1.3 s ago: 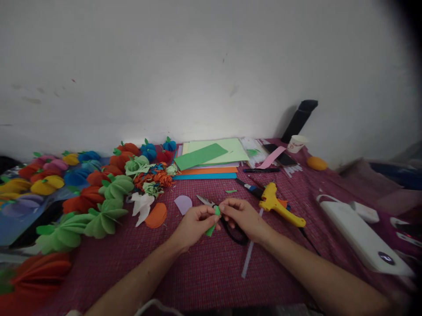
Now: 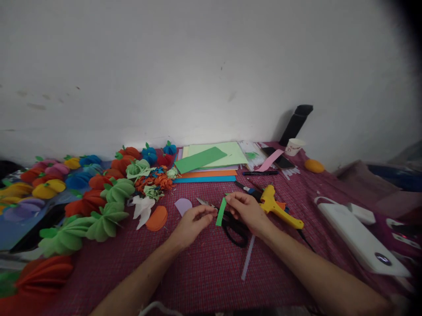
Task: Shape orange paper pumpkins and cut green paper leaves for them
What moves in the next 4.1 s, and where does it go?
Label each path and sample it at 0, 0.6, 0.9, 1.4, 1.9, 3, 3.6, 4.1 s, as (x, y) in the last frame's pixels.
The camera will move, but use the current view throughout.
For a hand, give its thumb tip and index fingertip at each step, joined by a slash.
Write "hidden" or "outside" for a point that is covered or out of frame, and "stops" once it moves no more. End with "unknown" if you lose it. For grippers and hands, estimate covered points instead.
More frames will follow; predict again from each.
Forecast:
small green paper strip: (221, 212) (215, 208) (216, 216) (216, 214) (208, 203) (204, 204) (169, 181) (162, 180)
folded green paper sheet: (200, 160) (200, 160) (200, 160) (200, 160) (200, 160) (200, 155) (217, 146) (182, 226)
left hand: (215, 216)/(219, 214) (214, 215)/(216, 214) (215, 217)/(223, 223) (216, 221)/(222, 221) (206, 209)/(211, 209) (197, 210)/(206, 209) (168, 189)/(174, 185) (159, 185)/(164, 181)
right hand: (225, 198)/(227, 206) (220, 210)/(221, 218) (220, 209)/(220, 217) (223, 204)/(222, 211) (221, 206)/(220, 210) (191, 162)/(192, 164) (228, 149)/(225, 147) (203, 256)/(193, 246)

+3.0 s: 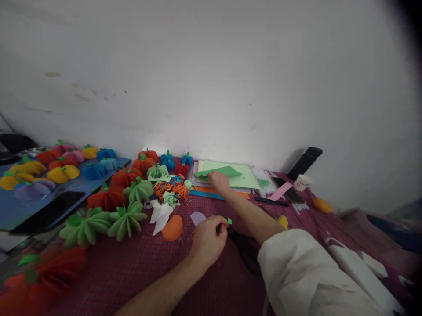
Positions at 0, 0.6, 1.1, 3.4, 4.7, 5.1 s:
small green paper strip: (229, 221) (199, 192) (193, 190) (207, 207) stops
folded green paper sheet: (219, 172) (244, 169) (210, 243) (213, 225) stops
left hand: (222, 226)/(229, 227) (197, 199)/(201, 197) (190, 194)/(193, 190) (206, 213)/(203, 209) (210, 213)/(206, 211) (207, 215)/(205, 211)
right hand: (211, 177)/(210, 178) (260, 175)/(254, 172) (232, 276)/(222, 264) (299, 234)/(290, 232) (296, 228)/(292, 229) (308, 206)/(305, 206)

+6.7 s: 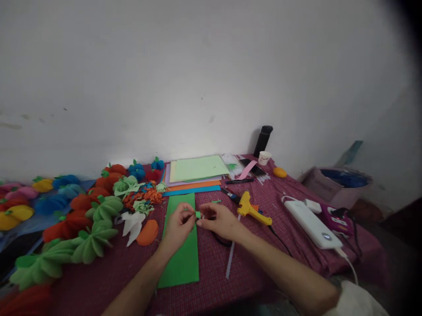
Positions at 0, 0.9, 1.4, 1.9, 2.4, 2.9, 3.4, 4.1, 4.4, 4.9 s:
small green paper strip: (198, 215) (200, 211) (199, 222) (203, 237) (208, 254) (208, 254) (208, 254) (204, 252) (198, 239) (186, 256)
left hand: (196, 215)/(192, 213) (197, 219)/(196, 222) (169, 209)/(168, 215) (181, 221)/(172, 209) (178, 221)/(173, 209) (174, 216)/(171, 212) (174, 211)/(171, 207) (180, 210)/(181, 206) (186, 230)/(188, 230) (185, 255)/(184, 268)
right hand: (199, 221)/(198, 210) (203, 201)/(202, 207) (196, 222)/(197, 227) (206, 243)/(198, 247) (209, 235)/(202, 237) (192, 227)/(189, 218) (190, 229)/(185, 223) (207, 244)/(202, 248) (201, 241)/(198, 240) (193, 259)/(192, 256)

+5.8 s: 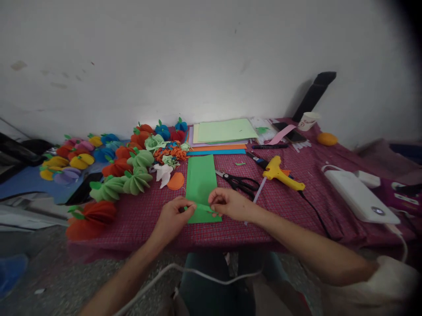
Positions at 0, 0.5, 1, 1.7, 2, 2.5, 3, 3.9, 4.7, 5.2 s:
small green paper strip: (204, 208) (201, 217) (203, 220) (203, 219) (202, 220) (230, 203) (247, 209) stops
folded green paper sheet: (202, 186) (202, 186) (202, 186) (202, 186) (202, 186) (202, 186) (202, 189) (213, 193) (212, 215) (207, 206)
left hand: (195, 206)/(196, 212) (189, 215)/(189, 222) (191, 220)/(195, 218) (189, 217)/(196, 220) (188, 216)/(195, 219) (187, 213)/(191, 212) (188, 203)/(190, 196) (164, 171)/(165, 161) (167, 193)/(171, 168) (165, 185)/(166, 186)
right hand: (212, 210)/(211, 204) (213, 214)/(208, 212) (213, 216)/(209, 216) (214, 216)/(209, 217) (213, 217)/(209, 216) (233, 199)/(227, 201) (221, 189)/(220, 183) (229, 183)/(225, 173) (228, 200)/(218, 195) (243, 163)/(224, 175)

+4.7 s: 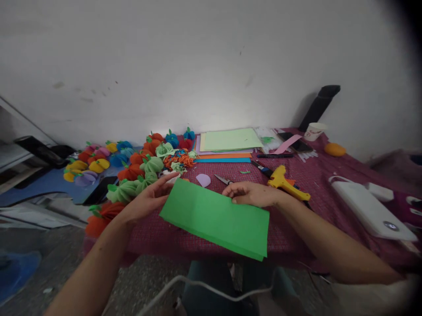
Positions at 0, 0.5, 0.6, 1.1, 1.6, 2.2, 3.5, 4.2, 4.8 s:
folded green paper sheet: (216, 217) (212, 209) (211, 205) (212, 199) (211, 201) (212, 211) (206, 221) stops
left hand: (176, 196)/(180, 173) (174, 189)/(174, 190) (172, 188)/(173, 189) (177, 191)/(179, 191) (178, 199)/(179, 196) (178, 204)/(180, 198) (169, 214)/(175, 213) (166, 218)/(175, 218) (204, 202)/(210, 200)
right hand: (232, 205)/(223, 201) (247, 171)/(229, 182) (256, 176)/(231, 179) (242, 182)/(235, 182) (243, 192)/(236, 189) (244, 188)/(239, 187) (246, 198)/(234, 205) (246, 201)/(232, 207) (246, 202)/(229, 208)

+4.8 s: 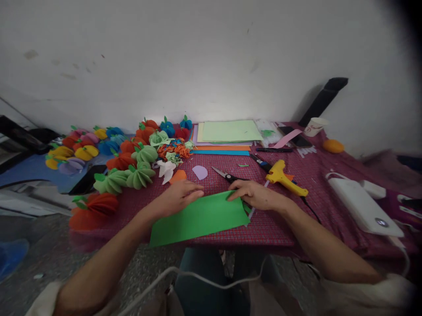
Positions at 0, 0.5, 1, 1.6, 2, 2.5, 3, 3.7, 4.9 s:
folded green paper sheet: (200, 217) (203, 219) (203, 220) (206, 219) (215, 214) (219, 213) (208, 218) (191, 219) (197, 218)
left hand: (201, 196)/(207, 193) (221, 194)/(208, 200) (219, 194)/(207, 199) (222, 196)/(211, 201) (214, 195)/(204, 202) (190, 198)/(178, 204) (169, 198)/(157, 207) (205, 209)/(199, 190) (201, 218)/(187, 202)
right hand: (244, 196)/(226, 202) (245, 195)/(227, 201) (244, 196)/(231, 199) (229, 195)/(229, 200) (236, 188)/(239, 196) (239, 188)/(245, 194) (231, 194)/(238, 200) (217, 197)/(220, 199) (208, 207)/(198, 201)

